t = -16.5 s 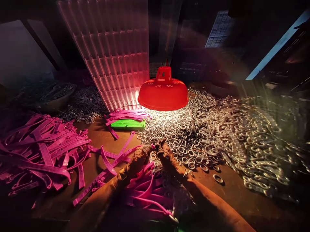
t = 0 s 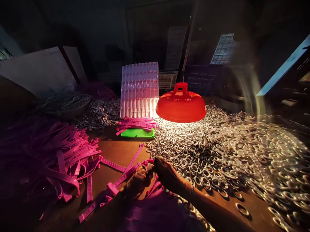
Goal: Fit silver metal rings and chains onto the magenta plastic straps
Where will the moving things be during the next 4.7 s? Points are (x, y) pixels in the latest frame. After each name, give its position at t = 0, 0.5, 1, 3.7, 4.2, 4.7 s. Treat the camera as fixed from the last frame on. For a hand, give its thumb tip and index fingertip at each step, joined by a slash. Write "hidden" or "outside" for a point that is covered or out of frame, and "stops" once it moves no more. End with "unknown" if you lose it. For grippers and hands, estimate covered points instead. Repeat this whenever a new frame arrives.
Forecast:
magenta plastic strap: (149, 162) (151, 164) (153, 166) outside (171, 227) outside
right hand: (157, 170)/(155, 169) (160, 153)/(161, 156) (160, 160)/(161, 164) outside/(172, 225) outside outside

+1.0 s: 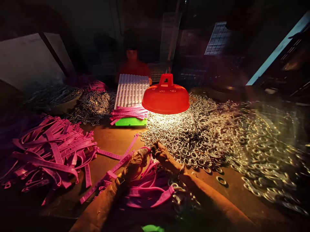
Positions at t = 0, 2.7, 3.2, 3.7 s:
magenta plastic strap: (147, 152) (164, 201) (161, 196) (164, 205)
left hand: (149, 150)/(146, 153) (162, 194)/(154, 212) (164, 200)/(162, 220) (167, 215)/outside
right hand: (153, 146)/(154, 151) (166, 213)/(162, 196) (170, 226)/(161, 206) outside/(162, 219)

